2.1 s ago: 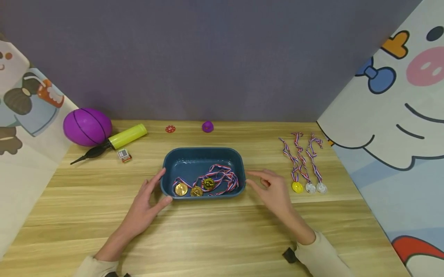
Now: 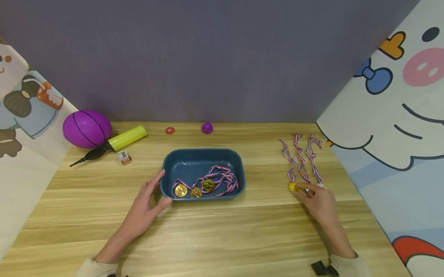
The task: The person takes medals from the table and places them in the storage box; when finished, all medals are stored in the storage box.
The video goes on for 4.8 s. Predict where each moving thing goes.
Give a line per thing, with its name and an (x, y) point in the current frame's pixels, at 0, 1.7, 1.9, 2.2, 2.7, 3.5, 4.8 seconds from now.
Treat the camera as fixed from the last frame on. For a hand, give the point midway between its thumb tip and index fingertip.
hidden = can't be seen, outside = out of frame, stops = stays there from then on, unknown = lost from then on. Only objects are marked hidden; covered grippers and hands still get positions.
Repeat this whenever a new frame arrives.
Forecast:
gold medal with striped ribbon: (293, 187) (293, 183) (301, 180) (310, 176) (311, 170) (285, 165) (258, 140)
right hand: (298, 190) (299, 187) (306, 184) (314, 177) (314, 168) (290, 167) (261, 141)

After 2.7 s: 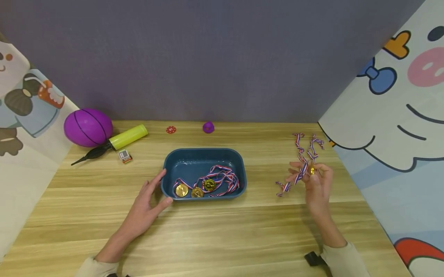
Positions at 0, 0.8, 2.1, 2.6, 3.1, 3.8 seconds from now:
gold medal with striped ribbon: (313, 171) (287, 166) (260, 141) (235, 151) (226, 166) (232, 172)
right hand: (316, 169) (291, 168) (262, 142) (238, 151) (228, 166) (234, 174)

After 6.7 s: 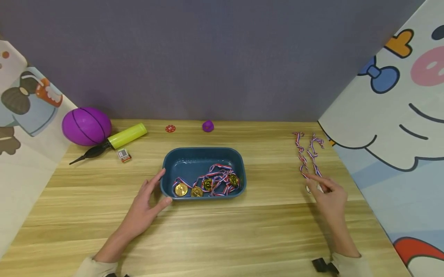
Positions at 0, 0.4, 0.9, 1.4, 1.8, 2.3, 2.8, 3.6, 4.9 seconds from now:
silver medal with striped ribbon: (310, 189) (311, 188) (310, 188) (307, 188) (307, 188) (305, 187) (308, 184) (333, 175) (290, 156)
right hand: (312, 180) (316, 184) (313, 189) (311, 190) (309, 189) (308, 191) (313, 186) (336, 173) (294, 157)

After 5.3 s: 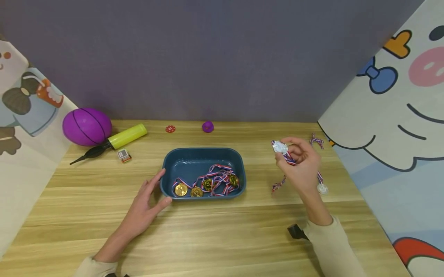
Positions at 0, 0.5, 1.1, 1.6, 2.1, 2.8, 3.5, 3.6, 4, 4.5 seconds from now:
silver medal with striped ribbon: (280, 147) (269, 140) (246, 126) (214, 132) (205, 156) (223, 171) (223, 179) stops
right hand: (283, 149) (272, 141) (247, 125) (214, 132) (205, 158) (223, 173) (226, 176) (227, 175) (237, 173) (259, 173)

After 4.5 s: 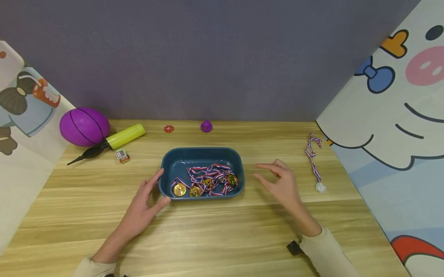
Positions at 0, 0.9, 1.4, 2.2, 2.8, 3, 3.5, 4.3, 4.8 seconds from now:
silver medal with striped ribbon: (321, 187) (321, 187) (321, 187) (320, 188) (317, 187) (316, 187) (316, 187) (329, 170) (337, 163)
right hand: (258, 172) (298, 175) (318, 179) (324, 188) (320, 188) (320, 189) (319, 188) (333, 172) (343, 163)

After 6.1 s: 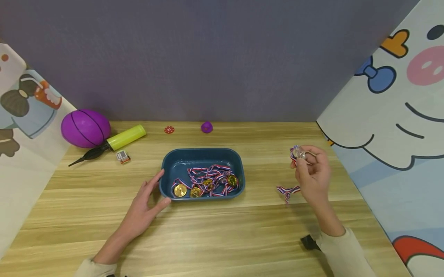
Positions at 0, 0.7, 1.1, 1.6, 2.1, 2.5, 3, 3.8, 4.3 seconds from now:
silver medal with striped ribbon: (298, 153) (280, 149) (273, 140) (257, 131) (232, 129) (210, 136) (201, 161) (221, 171) (224, 180)
right hand: (302, 154) (285, 150) (277, 141) (261, 131) (235, 128) (212, 136) (202, 161) (221, 173) (224, 182)

